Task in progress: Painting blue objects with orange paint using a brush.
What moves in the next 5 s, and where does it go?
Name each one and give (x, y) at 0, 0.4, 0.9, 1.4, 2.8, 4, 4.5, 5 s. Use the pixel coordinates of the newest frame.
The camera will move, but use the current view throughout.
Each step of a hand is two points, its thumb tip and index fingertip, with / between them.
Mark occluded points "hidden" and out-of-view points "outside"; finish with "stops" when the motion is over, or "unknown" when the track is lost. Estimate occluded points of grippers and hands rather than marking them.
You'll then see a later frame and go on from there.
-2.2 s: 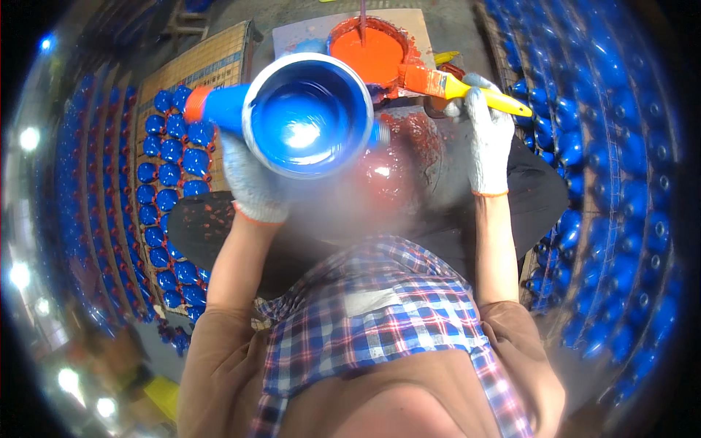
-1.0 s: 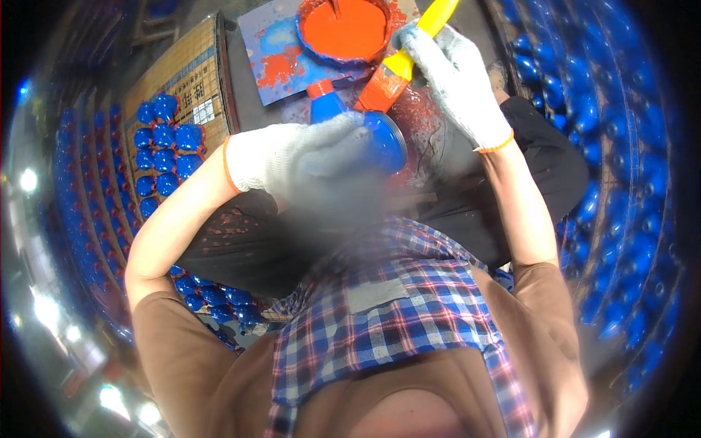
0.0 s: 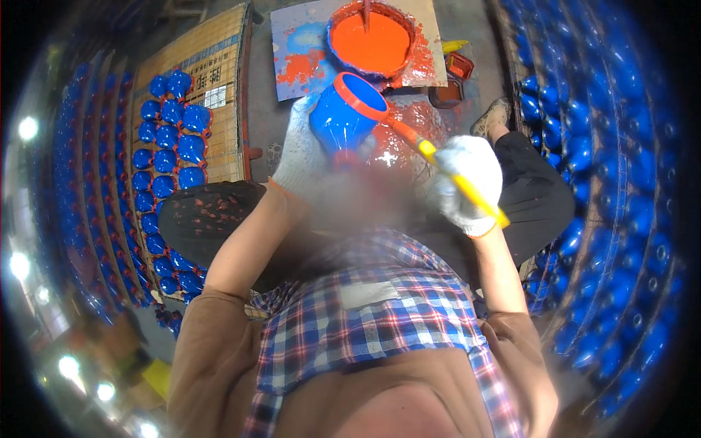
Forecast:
yellow-handled paintbrush: (438, 159) (417, 62) (427, 102) (429, 111) (434, 49) hidden hidden (477, 85)
blue metal valve housing: (345, 115) (345, 135) (349, 150) (329, 133) (200, 48) (187, 54) stops
left hand: (318, 93)/(356, 95) (349, 156)/(351, 99) (357, 155)/(352, 122) (349, 153)/(366, 131) (209, 40)/(191, 51) (206, 136)/(188, 131) (249, 48)/(247, 11) (334, 173)/(358, 116)
right hand: (433, 165)/(436, 153) (421, 40)/(421, 42) (419, 104)/(417, 92) (442, 127)/(442, 107) (426, 50)/(430, 42) unknown

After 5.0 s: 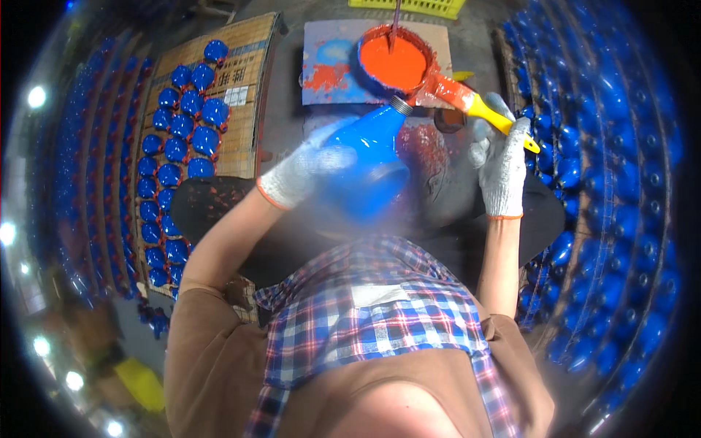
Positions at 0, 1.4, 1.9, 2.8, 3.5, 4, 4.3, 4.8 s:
yellow-handled paintbrush: (480, 108) (461, 150) (465, 140) (441, 77) (445, 84) (471, 138) (440, 155) (481, 76)
blue metal valve housing: (361, 162) (363, 183) (359, 147) (356, 128) (387, 136) (384, 124) (378, 125) (376, 115)
left hand: (364, 161)/(379, 124) (344, 143)/(373, 155) (345, 137)/(398, 124) (365, 147)/(362, 95) (351, 150)/(378, 177) (398, 150)/(387, 96) (385, 111)/(385, 104) (386, 112)/(381, 89)
right hand: (526, 113)/(486, 94) (466, 158)/(469, 142) (474, 149)/(478, 134) (433, 69)/(442, 70) (452, 69)/(445, 71) (466, 137)/(471, 125) (433, 174)/(437, 156) (476, 83)/(478, 65)

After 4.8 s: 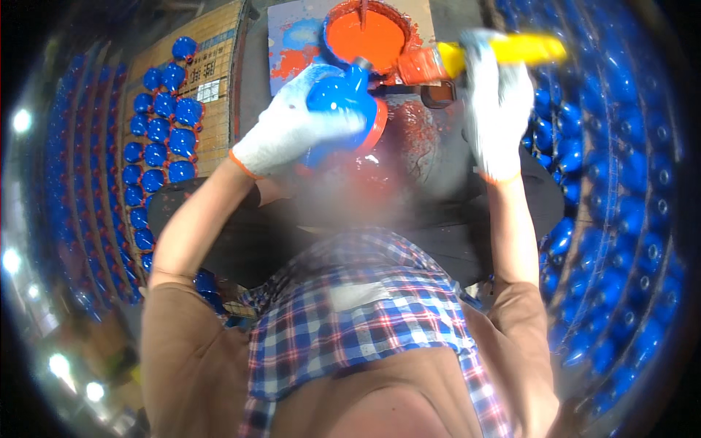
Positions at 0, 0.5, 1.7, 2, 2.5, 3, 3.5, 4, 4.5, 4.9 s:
yellow-handled paintbrush: (466, 57) (422, 74) (475, 118) (443, 129) (450, 111) (476, 145) (485, 88) (454, 66) (432, 32) hidden
blue metal valve housing: (343, 112) (351, 125) (333, 129) (337, 133) (331, 109) (307, 78) (220, 38) (210, 76) (195, 85) (195, 85)
left hand: (353, 108)/(348, 79) (347, 142)/(360, 88) (310, 103)/(336, 86) (315, 104)/(347, 92) (347, 135)/(307, 76) (327, 107)/(296, 48) (232, 40)/(209, 22) (220, 61)/(194, 76) (212, 80)/(196, 76) (234, 131)/(221, 122)
right hand: (459, 66)/(461, 44) (414, 68)/(415, 59) (483, 132)/(491, 110) (444, 151)/(454, 130) (461, 124)/(469, 103) (485, 155)/(492, 136) (489, 103)/(493, 83) (457, 82)/(464, 68) (434, 34)/(430, 42) unknown

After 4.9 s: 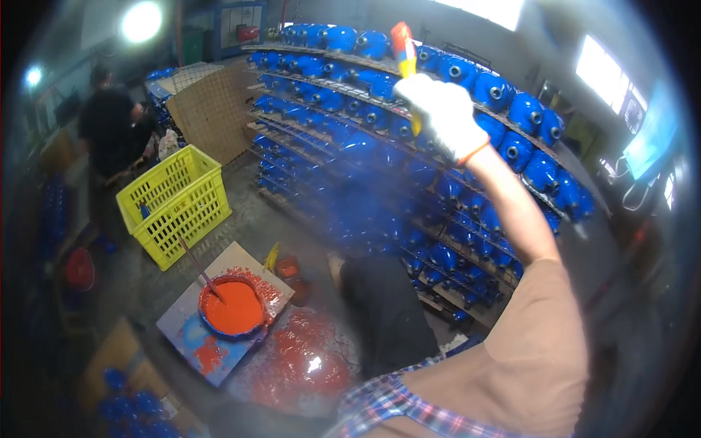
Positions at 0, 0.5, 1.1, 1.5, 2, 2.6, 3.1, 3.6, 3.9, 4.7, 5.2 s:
yellow-handled paintbrush: (409, 74) (435, 52) (267, 256) (313, 293) (280, 316) (307, 326) (324, 325) (316, 316) (325, 297) (265, 283) (290, 283)
blue metal valve housing: (456, 72) (455, 70) (298, 355) (275, 381) (301, 389) (296, 386) (307, 396) (282, 383) (271, 372) (260, 369) (276, 351)
left hand: (207, 422)/(191, 422) (190, 434)/(177, 431) (243, 322)/(271, 302) (230, 379)/(263, 357) (309, 399)/(280, 373) (311, 396)/(278, 375) (293, 397)/(288, 383) (274, 380)/(294, 353) (240, 378)/(249, 350) (241, 362)/(247, 349) (284, 376)/(288, 361)
right hand: (413, 105)/(402, 96) (437, 61)/(426, 54) (287, 284)/(276, 267) (326, 267)/(305, 281) (273, 306)/(276, 303) (303, 331)/(293, 325) (333, 327)/(322, 322) (328, 321)/(318, 309) (335, 300)/(326, 287) (261, 294)/(261, 285) (289, 269)/(285, 280)

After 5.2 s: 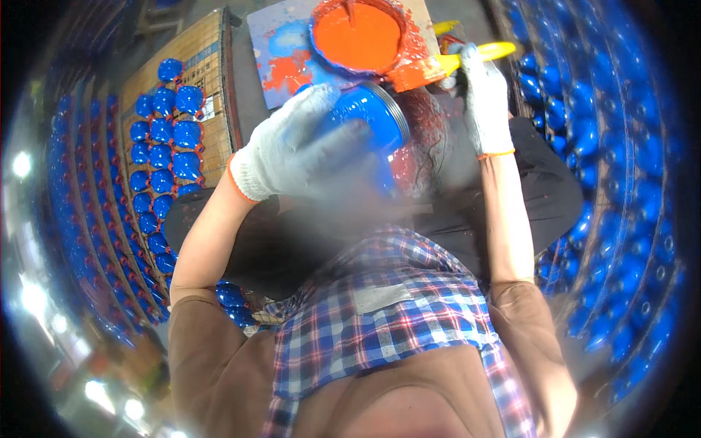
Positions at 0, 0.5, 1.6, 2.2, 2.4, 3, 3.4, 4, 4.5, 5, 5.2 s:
yellow-handled paintbrush: (449, 64) (448, 69) (489, 114) (428, 61) (448, 88) (461, 105) (492, 110) (479, 72) (455, 49) (460, 48) (466, 54)
blue metal valve housing: (364, 126) (383, 140) (346, 93) (372, 130) (367, 131) (356, 131) (338, 97) (201, 53) (214, 65) (207, 66) (202, 74)
left hand: (346, 157)/(368, 150) (364, 166)/(394, 162) (336, 69)/(352, 63) (370, 154)/(373, 97) (381, 150)/(370, 103) (339, 152)/(401, 111) (357, 141)/(346, 55) (144, 56)/(191, 21) (183, 58)/(208, 51) (215, 61)/(191, 67) (200, 68)/(184, 76)
right hand: (463, 49)/(446, 55) (463, 53)/(451, 52) (480, 115)/(484, 91) (423, 58)/(422, 46) (438, 94)/(437, 78) (471, 118)/(474, 96) (500, 123)/(505, 103) (481, 85)/(488, 64) (461, 58)/(463, 45) (461, 51)/(473, 45) (464, 61)/(478, 51)

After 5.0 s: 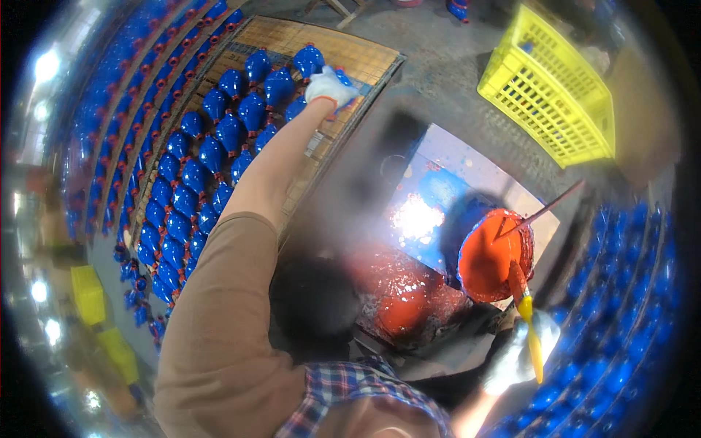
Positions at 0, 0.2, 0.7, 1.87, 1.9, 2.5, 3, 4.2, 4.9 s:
yellow-handled paintbrush: (526, 311) (525, 319) (539, 346) hidden hidden (536, 368) (503, 338) (476, 365) (511, 360)
blue metal valve housing: hidden hidden hidden hidden hidden (427, 374) (403, 340) (383, 341) (425, 343)
left hand: (351, 95)/(327, 74) (334, 86)/(314, 74) (332, 139)/(367, 137) (403, 327)/(419, 308) (409, 334)/(425, 312) (435, 382)/(465, 335) (394, 350)/(425, 327) (386, 364)/(409, 334) (411, 319)/(459, 307)
right hand: (524, 317)/(533, 313) (520, 325)/(531, 320) (527, 350)/(540, 342) unknown

